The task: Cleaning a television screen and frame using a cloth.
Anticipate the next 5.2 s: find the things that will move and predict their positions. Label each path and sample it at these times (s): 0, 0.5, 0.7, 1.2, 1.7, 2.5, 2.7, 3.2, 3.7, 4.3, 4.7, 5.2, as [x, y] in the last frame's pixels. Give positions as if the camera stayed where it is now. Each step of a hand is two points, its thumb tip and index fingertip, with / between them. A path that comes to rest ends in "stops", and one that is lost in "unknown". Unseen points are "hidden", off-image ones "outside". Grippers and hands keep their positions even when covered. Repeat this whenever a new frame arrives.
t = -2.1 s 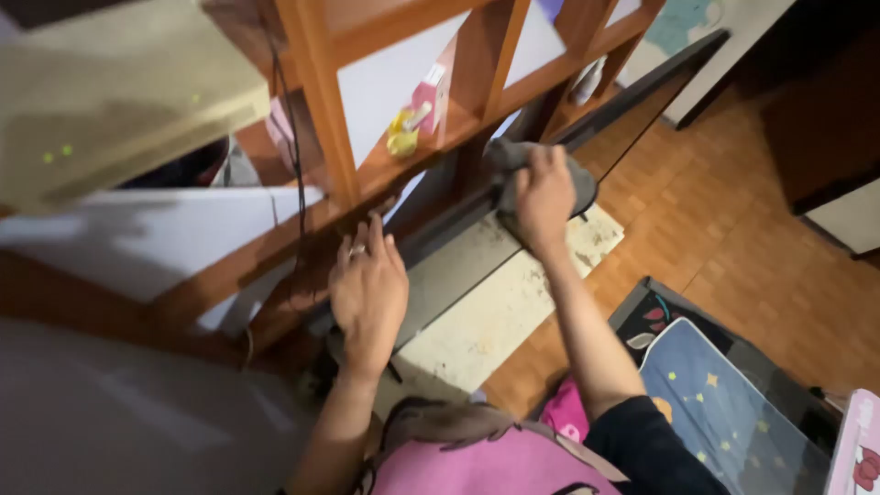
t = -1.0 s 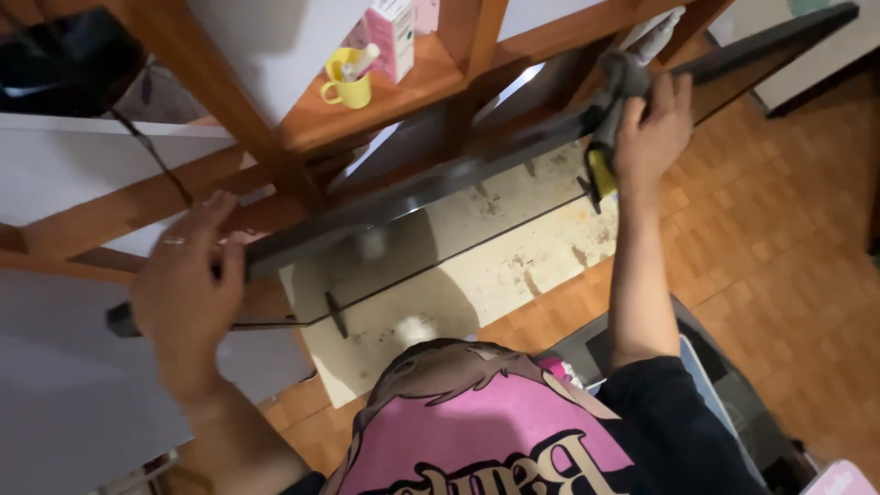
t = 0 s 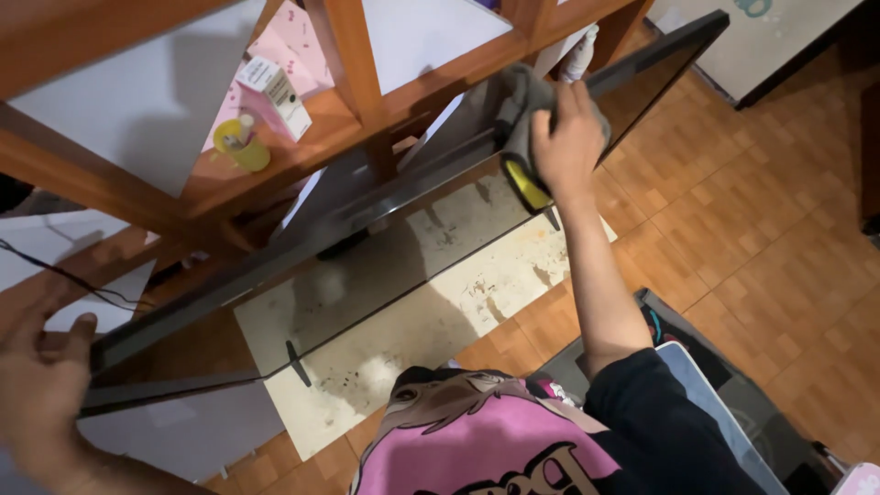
gray and yellow cloth: [539, 132] [394, 216] [414, 211] [547, 148] [512, 201] [570, 167] [596, 140] [578, 160] [625, 93] [555, 179] [610, 90] [599, 151]
left hand: [89, 320]/[51, 304] [315, 206]/[316, 170] [343, 179]/[317, 140] [359, 181]/[340, 158] [364, 173]/[347, 143] [594, 74]/[593, 46] [585, 75]/[571, 50] [581, 76]/[568, 56] [575, 75]/[563, 56] [573, 70]/[560, 52] [620, 44]/[611, 17] [644, 50]/[633, 28]
right hand: [535, 115]/[546, 95] [380, 226]/[373, 191] [404, 222]/[394, 188] [557, 148]/[579, 122] [540, 189]/[561, 183] [582, 161]/[595, 155] [617, 129]/[626, 125] [580, 157]/[600, 150] [639, 81]/[657, 70] [571, 167]/[582, 161] [653, 52]/[650, 44] [611, 136]/[604, 126]

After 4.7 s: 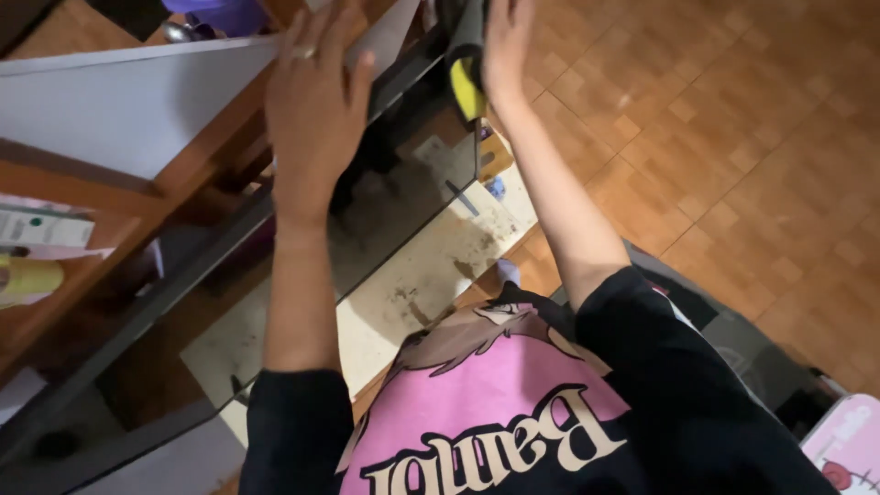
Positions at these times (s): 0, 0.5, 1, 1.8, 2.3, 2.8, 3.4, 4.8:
gray and yellow cloth: [469, 55] [487, 128] [454, 167] [434, 165] [471, 171] [483, 105] [475, 167] [478, 70]
left hand: [364, 55]/[342, 14] [437, 31]/outside [428, 33]/[419, 6] [438, 39]/[414, 15] [434, 54]/[410, 27] [440, 41]/[420, 8] [439, 53]/[418, 25] [438, 57]/[413, 26]
right hand: outside [495, 108]/[491, 91] [472, 151]/[486, 145] [404, 188]/[424, 154] [475, 172]/[492, 153] [495, 98]/[496, 75] [491, 146]/[484, 137] [500, 41]/[479, 27]

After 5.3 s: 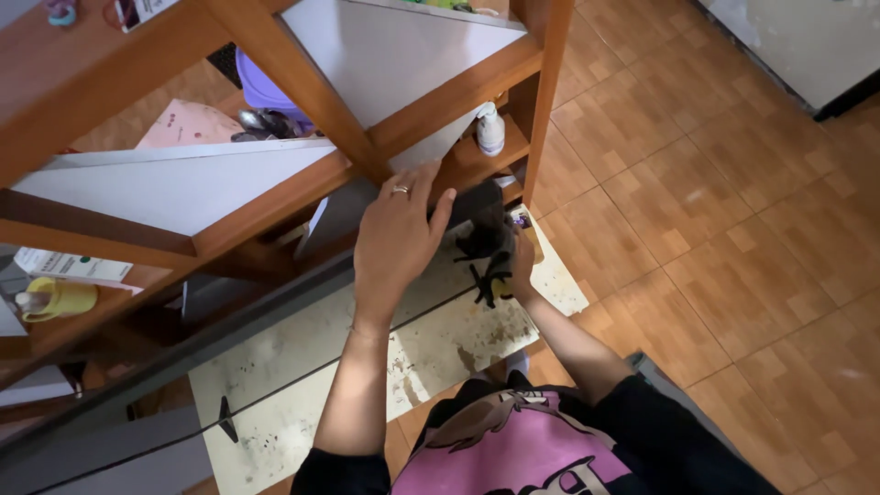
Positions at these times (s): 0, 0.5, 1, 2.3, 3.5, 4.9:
gray and yellow cloth: [505, 261] [497, 199] [505, 240] [506, 245] [504, 189] [523, 206]
left hand: [450, 194]/[433, 159] [447, 189]/[428, 159] [443, 192]/[426, 166] [443, 198]/[425, 171] [411, 185]/[377, 131] [407, 186]/[378, 134]
right hand: [512, 231]/[509, 221] [525, 172]/[507, 166] [512, 206]/[505, 187] [512, 212]/[503, 199] [506, 155]/[500, 155] [477, 176]/[489, 180]

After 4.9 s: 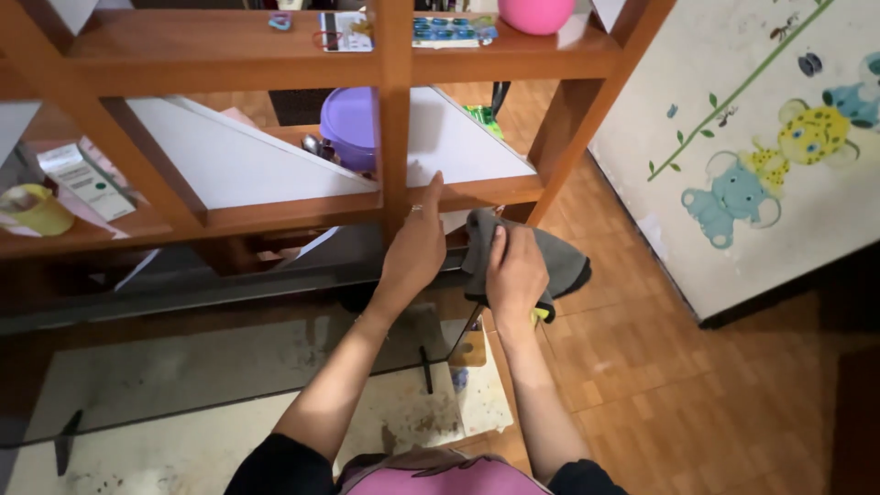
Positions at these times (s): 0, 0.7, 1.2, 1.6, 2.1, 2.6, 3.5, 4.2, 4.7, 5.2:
gray and yellow cloth: [525, 261] [477, 251] [464, 255] [306, 283] [160, 316] [318, 282] [167, 315] [341, 277] [459, 261] [187, 317]
left hand: [441, 220]/[434, 176] [275, 211]/[265, 190] [139, 263]/[137, 253] [157, 258]/[142, 243] [25, 265]/[18, 244] [69, 276]/[49, 250] [57, 272]/[55, 255] [49, 277]/[41, 256] [69, 280]/[58, 259] [48, 277]/[49, 258]
right hand: [500, 228]/[505, 236] [435, 245]/[446, 230] [434, 233]/[443, 225] [263, 264]/[275, 252] [102, 300]/[113, 286] [296, 270]/[307, 258] [90, 300]/[97, 282] [323, 256]/[333, 251] [444, 236]/[451, 232] [92, 313]/[100, 310]

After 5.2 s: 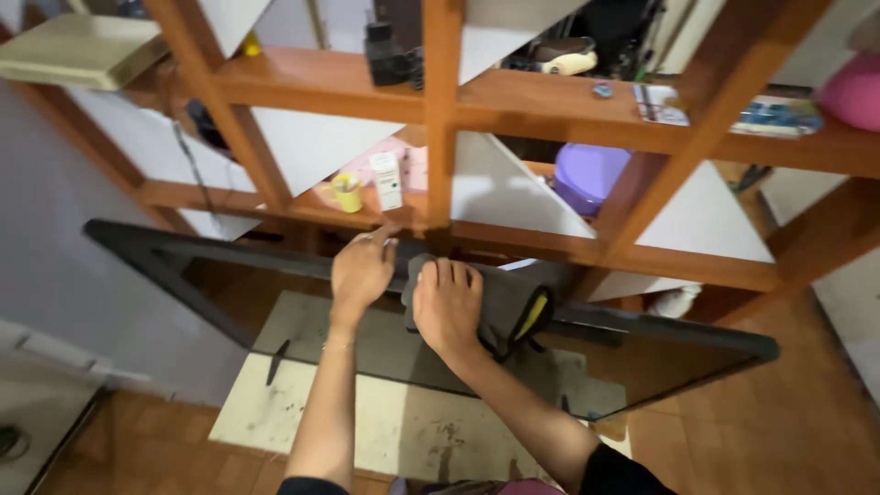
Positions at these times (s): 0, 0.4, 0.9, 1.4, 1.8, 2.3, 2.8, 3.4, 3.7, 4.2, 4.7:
gray and yellow cloth: [478, 302] [488, 292] [644, 330] [373, 288] [330, 277] [314, 290] [327, 289] [316, 291] [206, 276] [159, 271] [161, 280]
left hand: [391, 241]/[391, 227] [391, 238]/[393, 227] [387, 239]/[388, 234] [286, 244]/[288, 223] [161, 286]/[156, 269] [385, 276]/[371, 251] [330, 262]/[307, 258] [325, 278]/[317, 247] [217, 270]/[202, 233] [148, 256]/[133, 236] [195, 275]/[150, 259]
right hand: [421, 276]/[426, 275] [445, 271]/[455, 268] [634, 295]/[638, 294] [327, 263]/[334, 256] [288, 267]/[298, 246] [409, 248]/[417, 251] [401, 250]/[414, 259] [320, 236]/[332, 236] [274, 233]/[282, 229] [199, 234]/[208, 225] [181, 238]/[197, 226]

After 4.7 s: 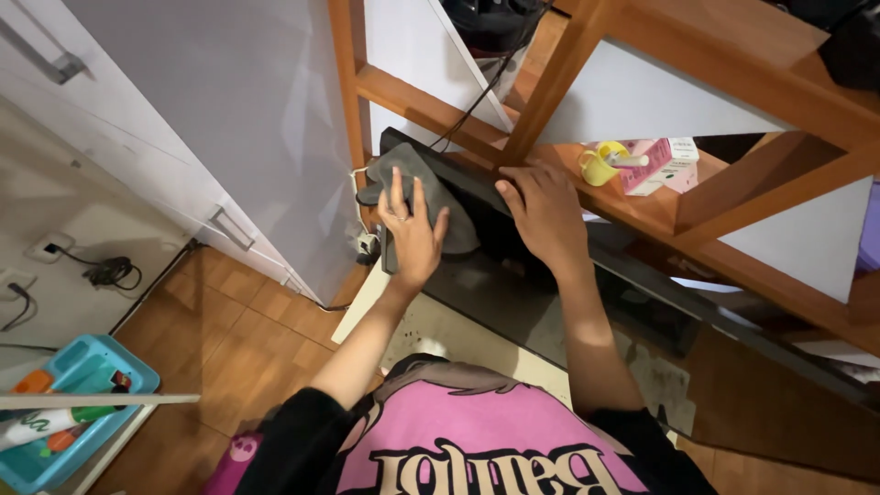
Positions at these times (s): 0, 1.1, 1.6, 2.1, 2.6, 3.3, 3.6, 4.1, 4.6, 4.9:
gray and yellow cloth: [417, 203] [430, 189] [417, 247] [413, 226] [412, 251] [407, 246] [420, 254] [436, 232] [470, 261] [498, 238]
left hand: [446, 210]/[419, 179] [454, 203]/[436, 179] [417, 233]/[395, 228] [426, 221]/[405, 211] [394, 233]/[379, 240] [399, 230]/[379, 228] [402, 236]/[387, 240] [437, 220]/[412, 212] [449, 250]/[434, 246] [489, 231]/[469, 217]
right hand: [499, 184]/[505, 171] [499, 179]/[495, 167] [490, 179]/[492, 168] [489, 176]/[491, 165] [489, 176]/[492, 167] [488, 180]/[492, 168] [487, 180]/[490, 168] [536, 188]/[537, 167] [558, 207]/[553, 208] [558, 209]/[558, 211]

